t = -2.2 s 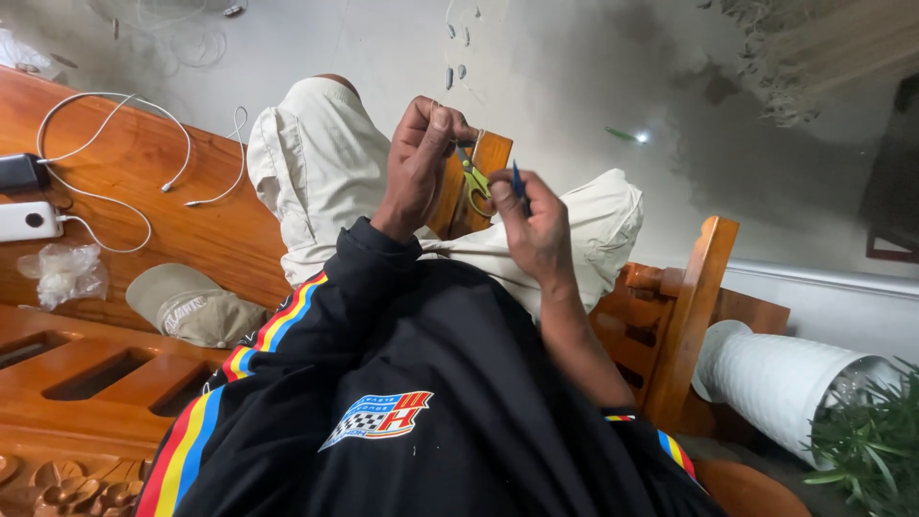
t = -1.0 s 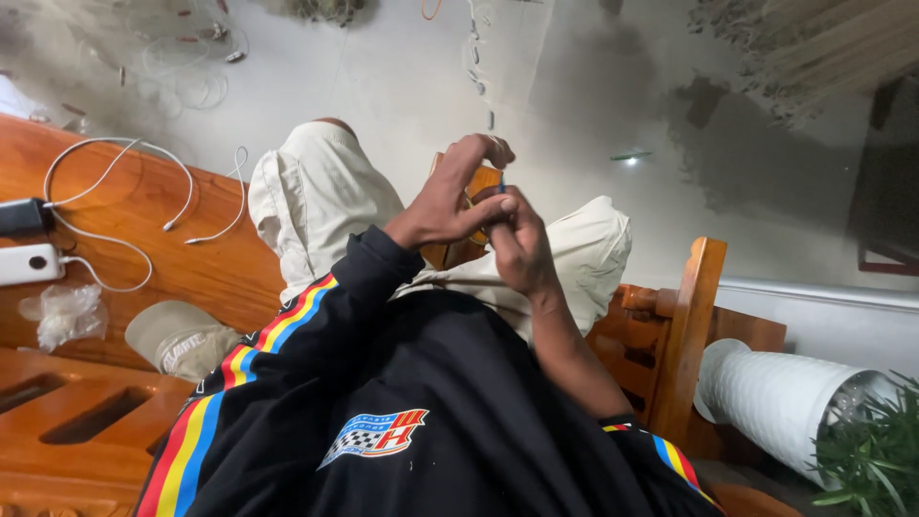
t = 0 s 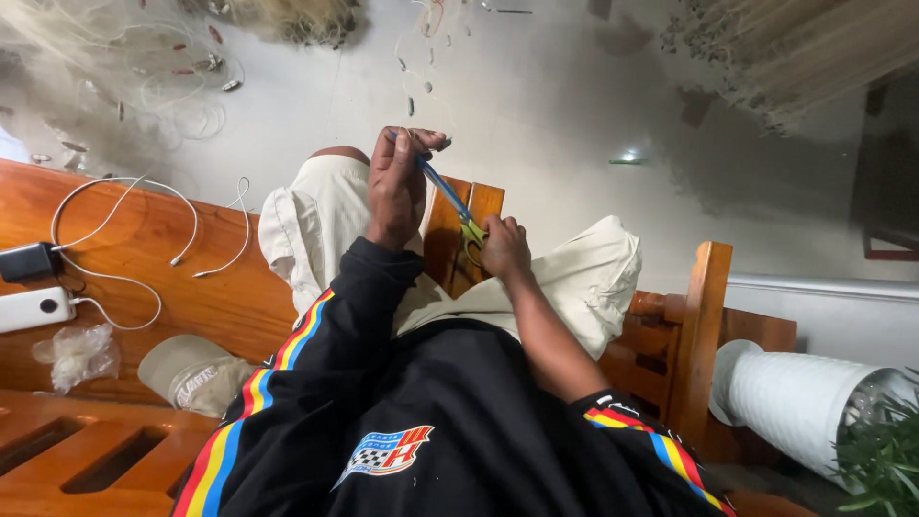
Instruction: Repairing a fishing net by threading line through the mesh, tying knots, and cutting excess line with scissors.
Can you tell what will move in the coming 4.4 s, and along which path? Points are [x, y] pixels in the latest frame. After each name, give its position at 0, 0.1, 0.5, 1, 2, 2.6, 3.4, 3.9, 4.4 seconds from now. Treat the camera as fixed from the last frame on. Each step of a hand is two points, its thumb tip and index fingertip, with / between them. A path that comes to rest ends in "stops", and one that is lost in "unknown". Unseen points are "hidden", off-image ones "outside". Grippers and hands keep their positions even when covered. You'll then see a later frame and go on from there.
green-handled scissors: [471, 230] [470, 229] [469, 225] [469, 228] [455, 243] [515, 175] [504, 163] [502, 168] [461, 234]
fishing net with weighted line: [428, 86] [428, 86] [429, 93] [435, 98] [447, 102] [433, 102] [434, 100] [433, 105] [426, 95]
left hand: [400, 133]/[419, 146] [396, 135]/[415, 145] [392, 139]/[410, 146] [400, 140]/[416, 148] [423, 153]/[437, 157] [402, 143]/[420, 149] [404, 141]/[418, 145] [411, 144]/[426, 147] [399, 138]/[412, 145]
right hand: [487, 242]/[486, 232] [487, 244]/[484, 228] [468, 251]/[477, 232] [468, 249]/[482, 239] [462, 265]/[469, 240] [507, 213]/[532, 174] [534, 171]/[517, 144] [520, 179]/[515, 151] [468, 256]/[473, 240]

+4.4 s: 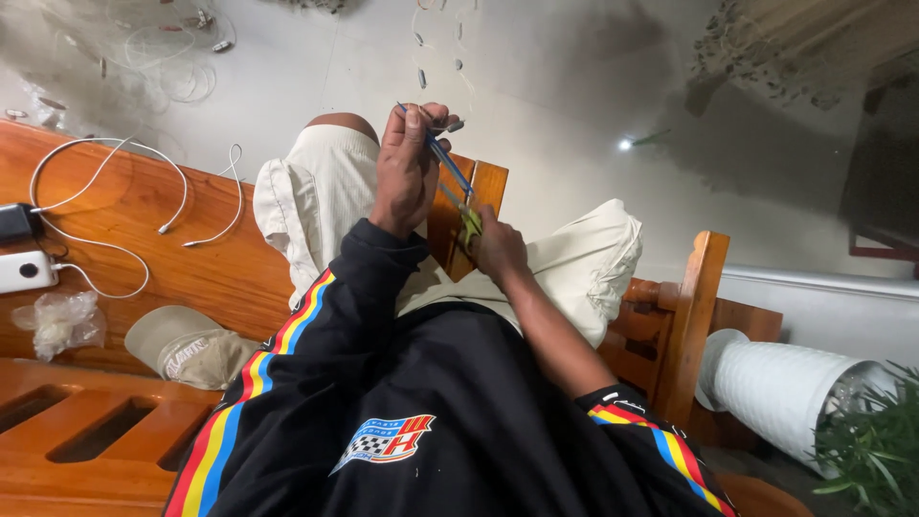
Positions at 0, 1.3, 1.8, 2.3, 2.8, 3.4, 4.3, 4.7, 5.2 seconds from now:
green-handled scissors: [468, 215] [519, 241] [519, 241] [519, 241] [519, 241] [519, 241] [486, 229] [552, 168] [540, 176]
blue netting needle: [442, 155] [588, 181] [632, 168] [633, 174] [609, 160] [498, 197] [478, 226] [531, 175] [522, 179]
fishing net with weighted line: [441, 66] [529, 90] [603, 95] [596, 109] [561, 104] [431, 49] [438, 52] [426, 51] [441, 56]
left hand: [410, 112]/[424, 120] [525, 120]/[533, 145] [515, 97]/[533, 100] [482, 115]/[482, 117] [493, 122]/[493, 115] [382, 64]/[382, 70] [348, 72]/[367, 85] [381, 86]/[397, 106] [398, 110]/[414, 124]
right hand: [471, 239]/[477, 223] [602, 167]/[572, 163] [620, 154]/[609, 146] [626, 158]/[616, 154] [596, 148]/[584, 146] [485, 197]/[485, 200] [478, 244]/[483, 232] [504, 184]/[533, 143] [512, 188]/[526, 145]

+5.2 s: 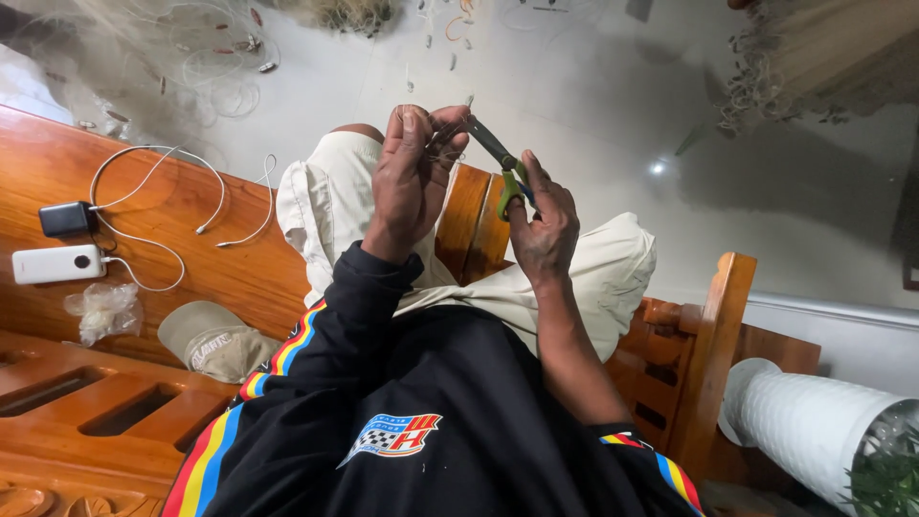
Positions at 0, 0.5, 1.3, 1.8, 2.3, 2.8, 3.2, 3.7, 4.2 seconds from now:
green-handled scissors: [508, 167] [514, 165] [518, 168] [524, 170] [484, 226] [479, 229] [486, 226] stops
blue netting needle: [526, 187] [526, 185] [530, 182] [507, 211] [492, 230] [484, 239] [540, 154] [622, 30] [629, 22]
fishing net with weighted line: [448, 69] [459, 73] [463, 71] [482, 78] [439, 64] [462, 58] [472, 45] [520, 11] [549, 10]
left hand: [407, 118]/[421, 132] [417, 123]/[429, 139] [425, 120]/[439, 128] [434, 124]/[449, 136] [431, 113]/[405, 129] [466, 114]/[435, 127] [476, 99]/[442, 110] [549, 105]/[513, 90] [561, 69]/[518, 76]
right hand: [517, 196]/[528, 154] [521, 198]/[531, 155] [516, 190]/[534, 153] [529, 197]/[541, 157] [495, 247]/[495, 229] [495, 255]/[490, 232] [542, 156]/[529, 165] [632, 16]/[607, 29] [637, 9]/[612, 25]

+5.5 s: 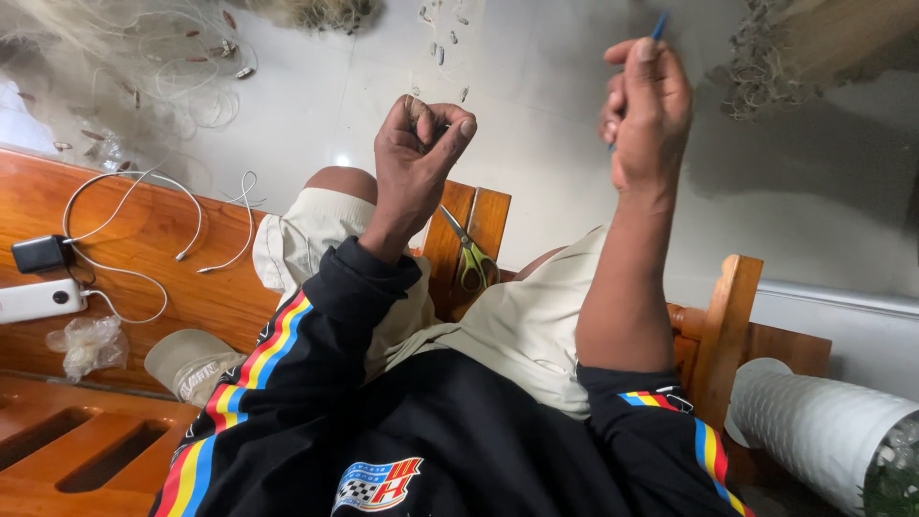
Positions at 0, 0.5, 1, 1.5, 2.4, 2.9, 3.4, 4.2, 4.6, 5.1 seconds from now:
blue netting needle: [650, 43] [668, 44] [520, 120] [511, 121] [508, 135] [507, 135] [503, 138] [464, 141] [466, 125] [460, 159]
fishing net with weighted line: [439, 57] [443, 67] [452, 68] [458, 73] [429, 85] [427, 88] [432, 87] [427, 75] [446, 68] [446, 61]
left hand: [465, 121]/[420, 142] [456, 119]/[411, 138] [463, 125]/[419, 140] [455, 126]/[422, 137] [442, 145]/[411, 159] [445, 148]/[413, 163] [441, 143]/[409, 161] [437, 137]/[402, 149] [458, 130]/[416, 146] [472, 141]/[436, 153]
right hand: [646, 44]/[613, 65] [656, 44]/[628, 70] [476, 154]/[485, 105] [477, 123]/[479, 118] [471, 142]/[469, 145] [469, 144]/[467, 149] [473, 150]/[466, 144] [472, 151]/[471, 146] [494, 142]/[490, 97] [464, 152]/[459, 139]

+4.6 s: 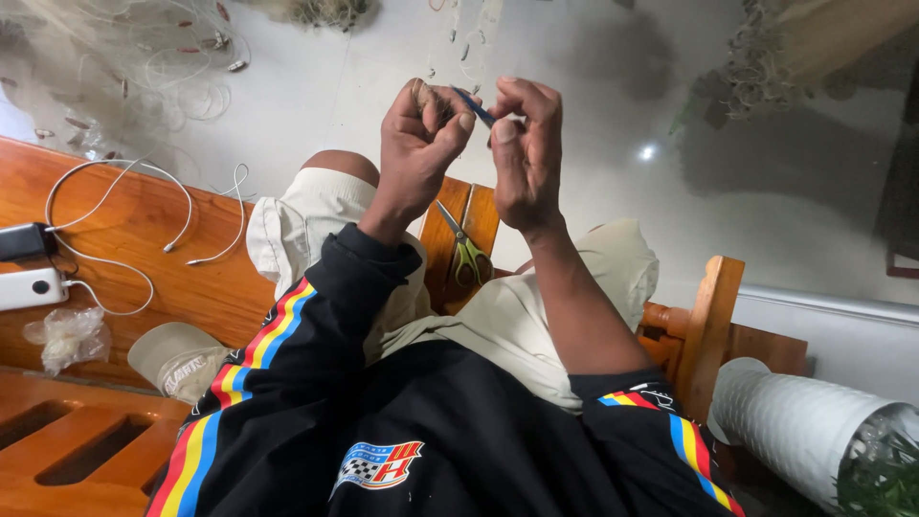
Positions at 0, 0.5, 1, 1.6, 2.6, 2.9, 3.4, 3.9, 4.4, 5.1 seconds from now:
blue netting needle: [478, 111] [472, 143] [453, 163] [494, 119] [486, 170] [484, 161] [500, 174] [476, 150] [450, 124] [459, 155]
fishing net with weighted line: [459, 55] [459, 48] [435, 53] [444, 55] [441, 63] [447, 66] [404, 55] [423, 57] [423, 57] [447, 60]
left hand: [469, 116]/[427, 131] [481, 128]/[446, 139] [436, 111]/[403, 127] [449, 119]/[412, 133] [455, 137]/[417, 148] [460, 143]/[425, 152] [424, 139]/[398, 142] [402, 112]/[394, 129] [411, 114]/[404, 126] [425, 123]/[412, 138]
right hand: [505, 128]/[502, 84] [476, 137]/[471, 123] [461, 173]/[454, 154] [497, 132]/[504, 109] [469, 175]/[470, 204] [469, 163]/[474, 191] [511, 183]/[477, 180] [483, 183]/[465, 176] [464, 125]/[455, 114] [450, 141]/[449, 133]

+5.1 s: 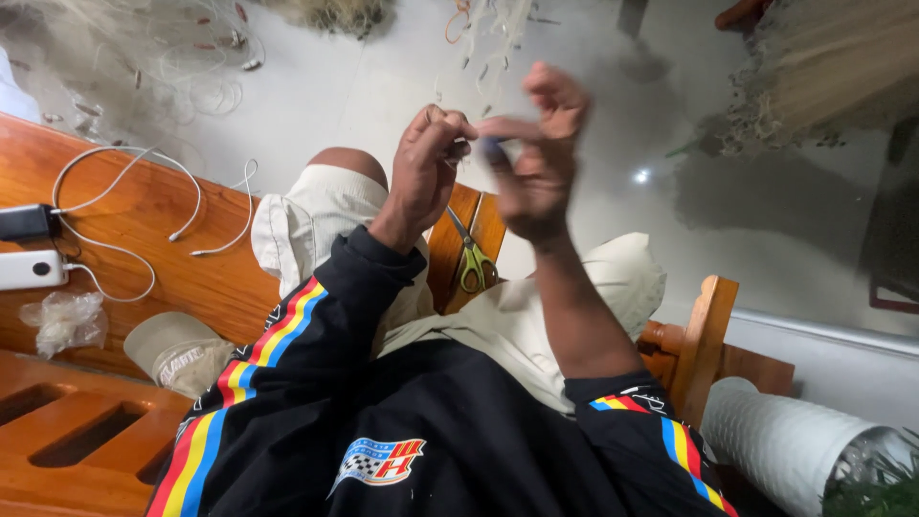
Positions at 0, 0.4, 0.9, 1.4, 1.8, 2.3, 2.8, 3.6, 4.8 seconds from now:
blue netting needle: [494, 152] [557, 127] [495, 202] [536, 180] [509, 159] [478, 133] [454, 134] [488, 199] [538, 96]
fishing net with weighted line: [481, 65] [451, 62] [466, 67] [449, 56] [469, 69] [468, 70] [469, 67] [448, 67] [471, 70]
left hand: [454, 123]/[442, 137] [445, 117]/[427, 136] [460, 125]/[426, 142] [437, 116]/[417, 131] [470, 135]/[436, 141] [451, 119]/[431, 136] [453, 125]/[447, 131] [458, 124]/[433, 142] [478, 155]/[447, 141]
right hand: [486, 139]/[488, 131] [540, 137]/[548, 109] [482, 205]/[475, 200] [506, 175]/[500, 178] [500, 175]/[478, 173] [490, 129]/[491, 135] [463, 141]/[456, 119] [478, 206]/[472, 191] [546, 105]/[507, 107]

